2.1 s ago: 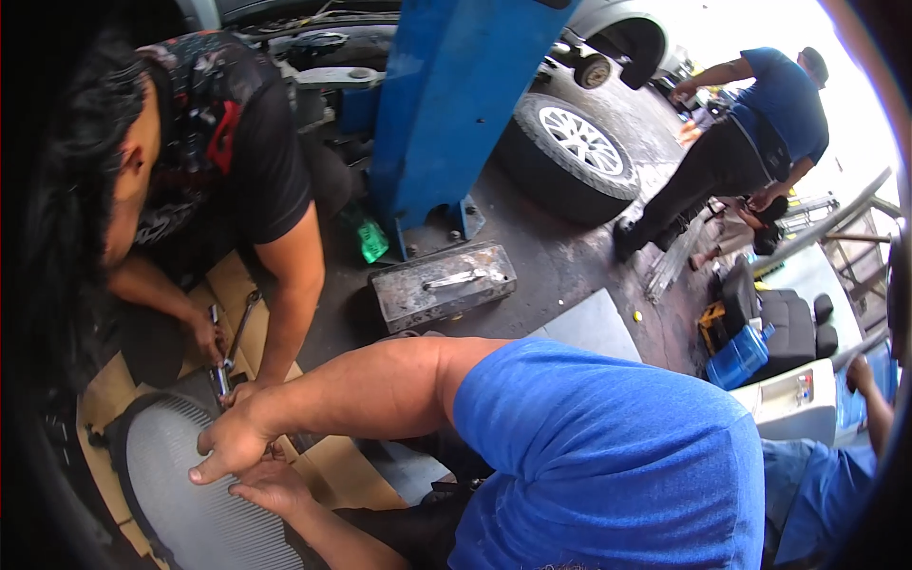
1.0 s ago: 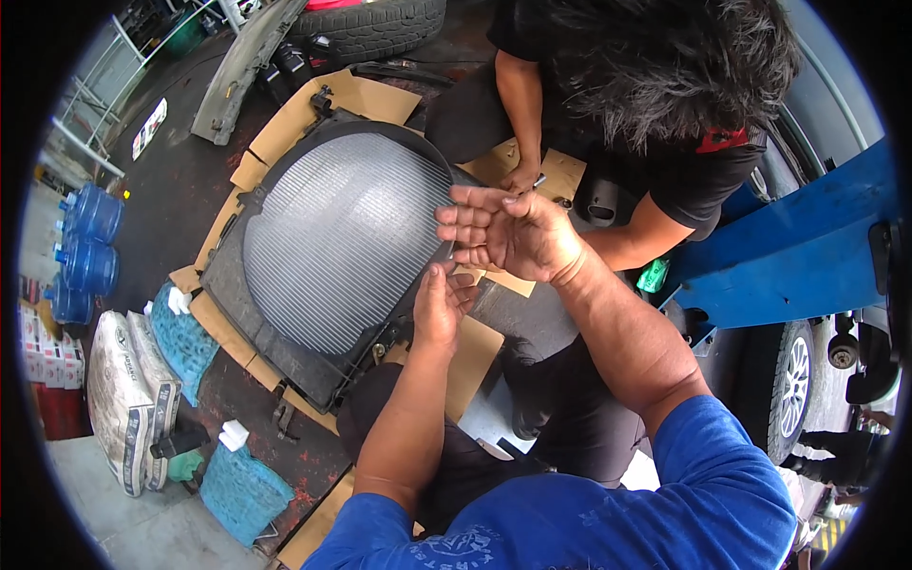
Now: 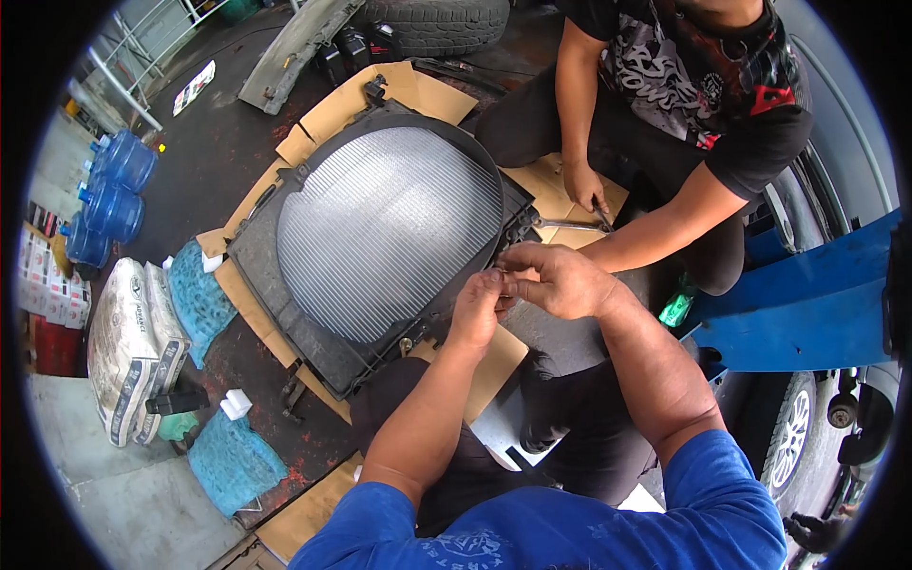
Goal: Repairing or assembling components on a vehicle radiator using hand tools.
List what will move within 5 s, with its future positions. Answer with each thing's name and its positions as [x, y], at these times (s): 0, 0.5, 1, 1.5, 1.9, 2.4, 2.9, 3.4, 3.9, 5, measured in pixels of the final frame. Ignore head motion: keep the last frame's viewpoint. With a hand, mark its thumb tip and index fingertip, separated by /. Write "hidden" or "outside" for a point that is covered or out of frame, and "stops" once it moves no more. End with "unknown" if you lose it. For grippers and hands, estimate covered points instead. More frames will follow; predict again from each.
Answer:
left hand: [496, 269]/[508, 275] [511, 274]/[524, 291] [504, 278]/[523, 274] [458, 266]/[487, 266] [371, 257]/[383, 260] [306, 343]/[299, 346] [342, 386]/[318, 390] [355, 385]/[324, 384] [353, 388]/[321, 387] [340, 388]/[324, 385]
right hand: [517, 279]/[505, 253] [520, 286]/[509, 253] [591, 216]/[525, 215] [552, 245]/[541, 225] [595, 198]/[590, 184] [579, 197]/[576, 186] [578, 211]/[576, 203] [508, 252]/[522, 253] [506, 247]/[519, 248] [525, 383]/[528, 353]

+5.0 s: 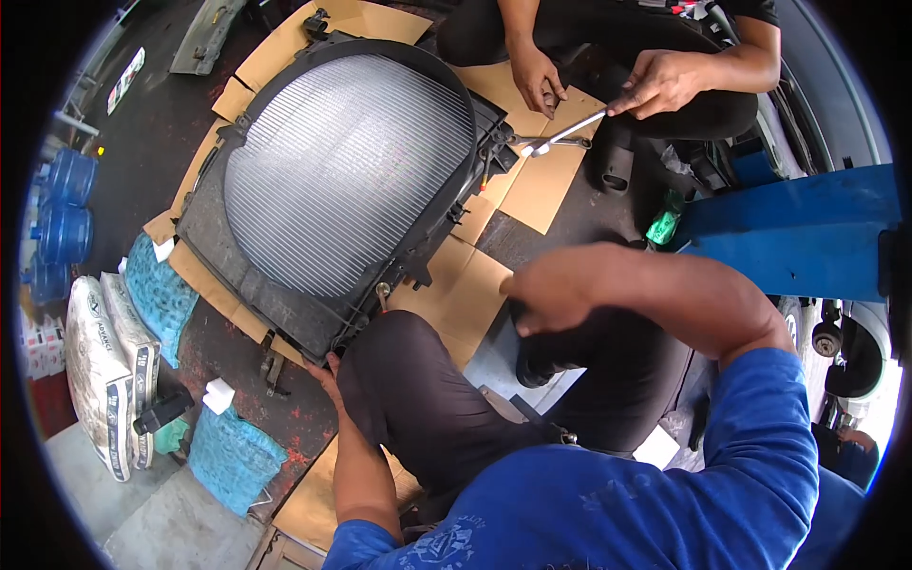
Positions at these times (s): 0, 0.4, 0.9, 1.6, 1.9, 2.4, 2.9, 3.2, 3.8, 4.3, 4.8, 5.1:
large silver open-end wrench: [581, 125] [581, 125] [581, 125] [581, 125] [581, 125] [598, 96] [491, 243] [462, 245] [423, 279] [418, 305] [412, 308] [409, 311]
left hand: [320, 352]/[304, 353] [279, 339]/[293, 333] [289, 335]/[305, 328] [298, 336]/[312, 329] [300, 338]/[310, 336] [304, 332]/[310, 335] [321, 332]/[317, 336] [314, 323]/[312, 326] [303, 335]/[300, 341] [295, 341]/[309, 341] [293, 342]/[318, 337] [292, 344]/[323, 338]
right hand: [526, 317]/[523, 281] [497, 371]/[489, 339] [498, 368]/[475, 332] [482, 341]/[466, 307] [493, 316]/[477, 281] [621, 83]/[602, 64] [511, 246]/[521, 232] [485, 260]/[487, 245] [448, 296]/[451, 292] [429, 319]/[436, 315] unknown

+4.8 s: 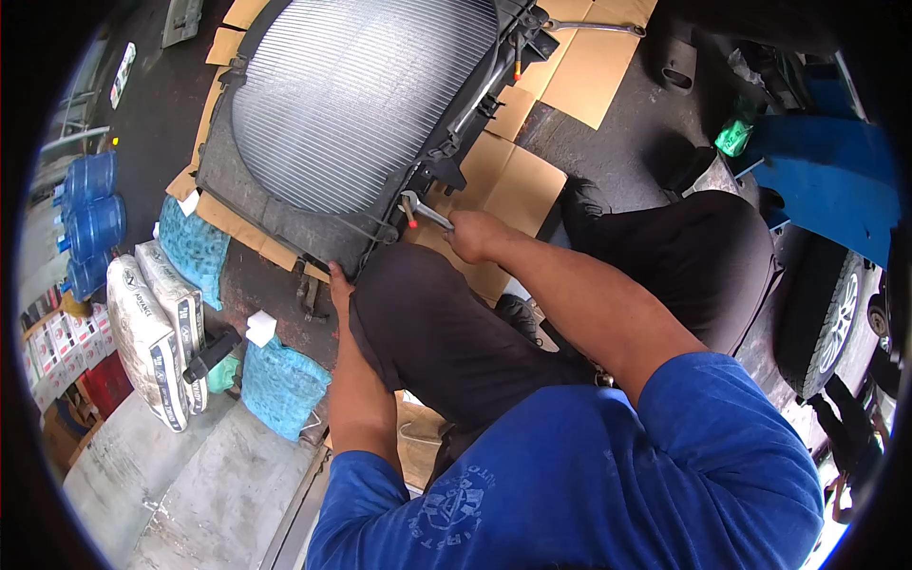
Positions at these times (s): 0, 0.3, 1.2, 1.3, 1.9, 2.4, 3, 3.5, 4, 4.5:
left hand: [327, 264]/[355, 254] [326, 266]/[361, 255] [324, 263]/[377, 251] stops

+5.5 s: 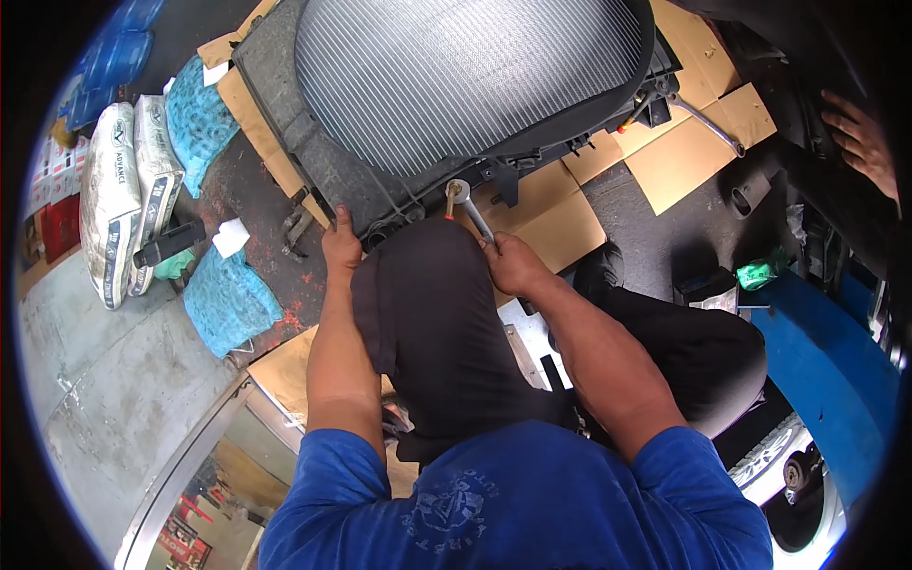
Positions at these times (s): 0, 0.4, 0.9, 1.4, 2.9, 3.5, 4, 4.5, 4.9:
large silver open-end wrench: [482, 227] [482, 230] [484, 230] [496, 225] [494, 207] stops
left hand: [344, 199]/[337, 210] [341, 204]/[344, 211] [344, 207]/[347, 212] [341, 206]/[341, 212] [450, 218]/[435, 204] [437, 217]/[434, 187] [434, 217]/[433, 196] stops
right hand: [481, 240]/[491, 252] [484, 251]/[491, 256] [488, 260]/[494, 258] [500, 245]/[512, 243] [502, 226]/[512, 222] stops

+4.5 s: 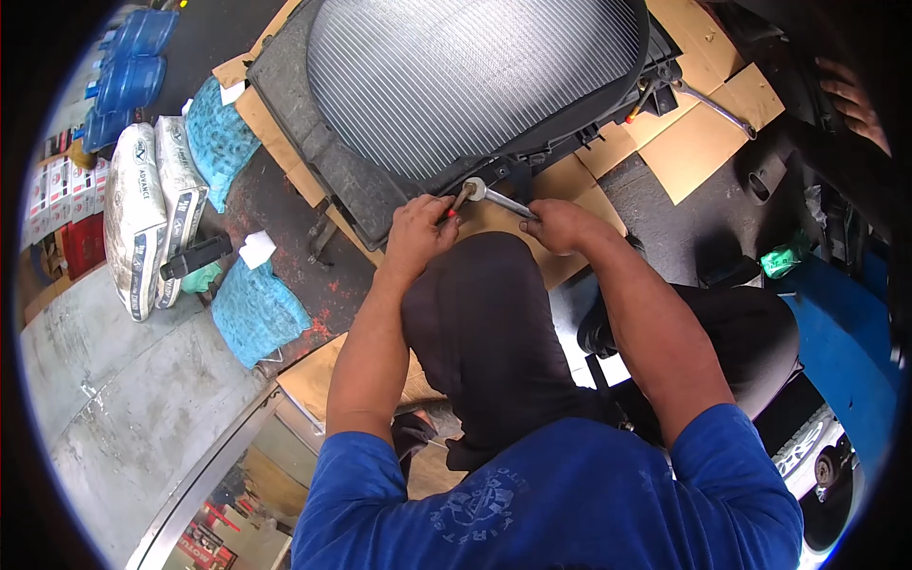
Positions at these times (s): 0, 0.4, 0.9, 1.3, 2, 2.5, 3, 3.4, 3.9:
large silver open-end wrench: [513, 207] [514, 207] [516, 209] [517, 205] [522, 202] [525, 203] [535, 191] [547, 189] [546, 181]
brass elbow fitting with red cap: [459, 201] [460, 199] [463, 199] [461, 198] [468, 198] [470, 199] [479, 190] [479, 190] [489, 186]
left hand: [455, 219]/[452, 200] [454, 218]/[452, 201] [453, 217]/[452, 201] [454, 216]/[448, 197] [463, 216]/[457, 192] [455, 215]/[454, 190] [347, 225]/[346, 217] [395, 248]/[386, 244] [458, 210]/[445, 194]
right hand: [523, 225]/[533, 222] [522, 227]/[534, 222] [525, 228]/[536, 224] [525, 224]/[538, 221] [529, 222]/[540, 216] [535, 225]/[544, 217] [535, 212]/[551, 205] [555, 210]/[566, 203] [563, 213]/[566, 201]

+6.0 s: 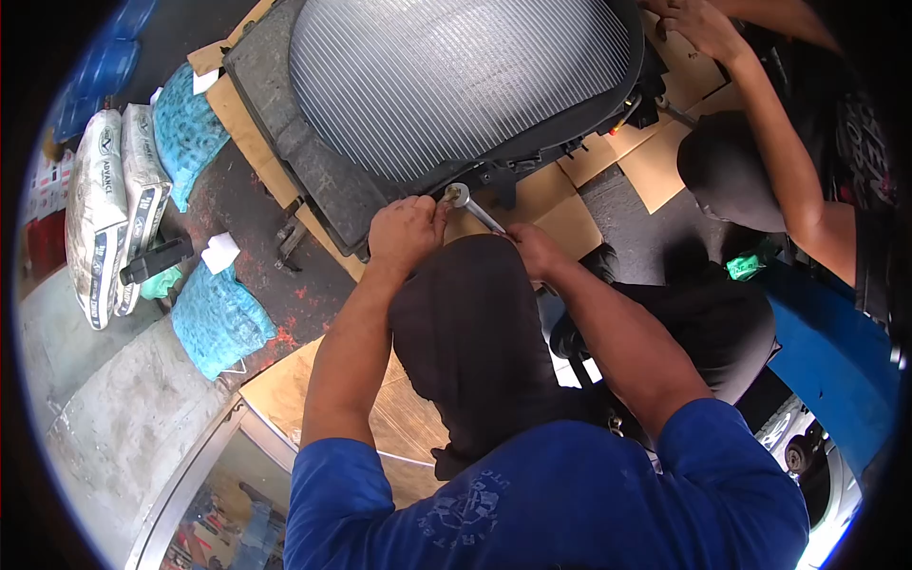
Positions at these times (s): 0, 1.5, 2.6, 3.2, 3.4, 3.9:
right hand: [491, 232]/[502, 245] [515, 234]/[521, 228] [531, 240]/[536, 232] [532, 243]/[533, 243] [530, 242]/[530, 242] [538, 246]/[540, 244]

